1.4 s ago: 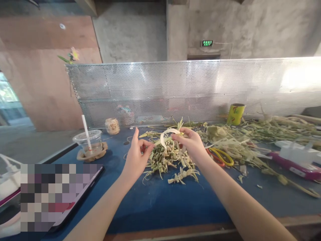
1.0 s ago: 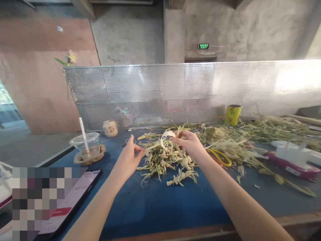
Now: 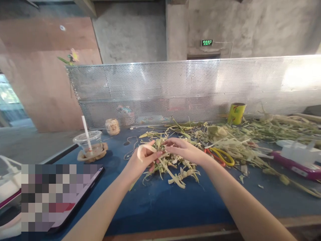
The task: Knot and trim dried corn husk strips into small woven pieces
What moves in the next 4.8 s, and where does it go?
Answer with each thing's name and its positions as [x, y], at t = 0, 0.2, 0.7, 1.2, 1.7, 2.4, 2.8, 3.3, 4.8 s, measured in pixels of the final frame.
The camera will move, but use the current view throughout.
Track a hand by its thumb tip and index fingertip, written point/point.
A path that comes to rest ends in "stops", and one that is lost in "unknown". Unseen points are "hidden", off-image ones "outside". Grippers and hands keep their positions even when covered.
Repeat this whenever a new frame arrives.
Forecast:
pale knotted corn husk strips: [160, 153] [161, 156] [164, 153] [165, 152] [163, 153] [161, 155] [158, 151] [152, 145] [159, 148]
left hand: [163, 152]/[164, 151] [166, 159]/[156, 138] [164, 155]/[147, 129] [164, 154]/[134, 129] [164, 153]/[140, 128] [164, 154]/[146, 129] [160, 149]/[139, 129] [152, 143]/[130, 128] [159, 151]/[143, 134]
right hand: [164, 150]/[162, 150] [161, 151]/[166, 155] [162, 144]/[165, 151] [162, 145]/[165, 153] [162, 145]/[163, 154] [161, 151]/[165, 142] [166, 142]/[171, 138] [162, 155]/[171, 164] [159, 149]/[160, 147]

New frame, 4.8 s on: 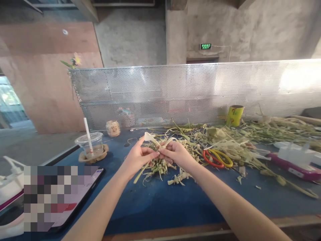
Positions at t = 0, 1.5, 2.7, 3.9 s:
left hand: [159, 152]/[144, 135] [164, 156]/[160, 142] [156, 150]/[133, 128] [154, 144]/[138, 133]
right hand: [159, 149]/[161, 148] [162, 148]/[165, 153] [156, 154]/[155, 153] [157, 149]/[161, 153]

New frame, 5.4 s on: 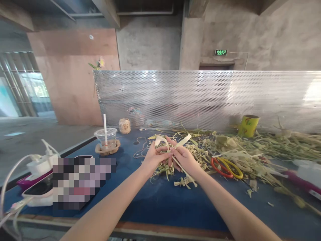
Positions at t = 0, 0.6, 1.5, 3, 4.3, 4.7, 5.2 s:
pale knotted corn husk strips: [170, 149] [170, 149] [167, 150] [166, 146] [176, 147] [170, 145] [164, 149]
left hand: [172, 152]/[155, 137] [171, 151]/[147, 133] [169, 151]/[154, 133] [163, 146]/[147, 130] [178, 148]/[167, 132] [170, 146]/[157, 133] [166, 144]/[155, 137]
right hand: [170, 148]/[164, 142] [171, 149]/[172, 153] [168, 155]/[170, 155] [166, 153]/[165, 155] [179, 142]/[178, 142] [175, 148]/[174, 149] [173, 159]/[165, 157]

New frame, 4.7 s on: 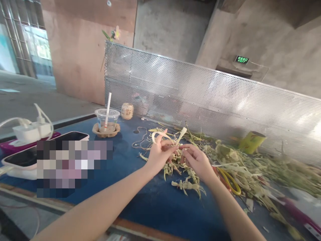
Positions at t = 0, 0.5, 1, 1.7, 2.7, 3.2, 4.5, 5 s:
pale knotted corn husk strips: [177, 145] [169, 147] [177, 148] [180, 148] [178, 149] [176, 150] [182, 151] [178, 151]
left hand: [178, 145]/[165, 128] [173, 142]/[161, 132] [179, 147]/[164, 128] [181, 153]/[170, 128] [180, 151]/[167, 133] [177, 151]/[168, 139] [184, 154]/[168, 137] [186, 155]/[172, 133]
right hand: [183, 150]/[180, 149] [177, 161]/[169, 156] [184, 152]/[181, 152] [185, 147]/[192, 145] unknown

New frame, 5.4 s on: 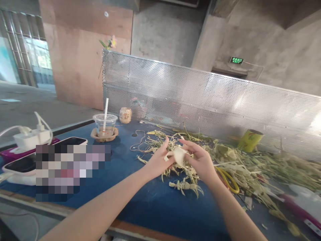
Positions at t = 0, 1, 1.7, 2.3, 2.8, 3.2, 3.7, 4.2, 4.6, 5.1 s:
pale knotted corn husk strips: [178, 154] [177, 154] [174, 150] [171, 151] [171, 153] [174, 150] [176, 148] [181, 147] [184, 147] [186, 143]
left hand: [180, 154]/[168, 136] [179, 154]/[173, 140] [176, 149]/[171, 138] [172, 148]/[169, 140] [174, 152]/[171, 138] [174, 146]/[171, 134] [174, 146]/[171, 132] [178, 151]/[168, 127] [177, 150]/[159, 126] [176, 152]/[166, 132]
right hand: [181, 153]/[179, 141] [181, 157]/[180, 157] [180, 156]/[176, 155] [174, 160]/[172, 157] [174, 163]/[172, 164] [178, 156]/[174, 157] [179, 156]/[177, 156] [181, 154]/[185, 140] [182, 155]/[192, 131] [190, 145]/[195, 137]

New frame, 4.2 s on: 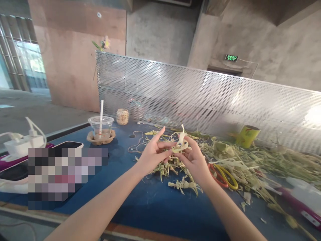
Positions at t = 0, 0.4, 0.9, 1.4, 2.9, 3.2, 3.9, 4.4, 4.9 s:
pale knotted corn husk strips: [178, 146] [182, 146] [184, 142] [180, 147] [172, 151] [173, 148] [177, 150] [174, 153] [176, 153]
left hand: [175, 150]/[165, 127] [174, 149]/[156, 126] [173, 151]/[163, 132] [176, 150]/[165, 130] [170, 142]/[154, 131] [172, 144]/[173, 139] [179, 151]/[173, 136] [177, 155]/[169, 135] [177, 156]/[171, 134]
right hand: [179, 153]/[182, 139] [179, 154]/[189, 130] [187, 144]/[192, 135] [178, 148]/[177, 145] [170, 158]/[168, 151] [177, 148]/[171, 146] [181, 147]/[182, 150] [177, 160]/[178, 163] [183, 167]/[175, 155]

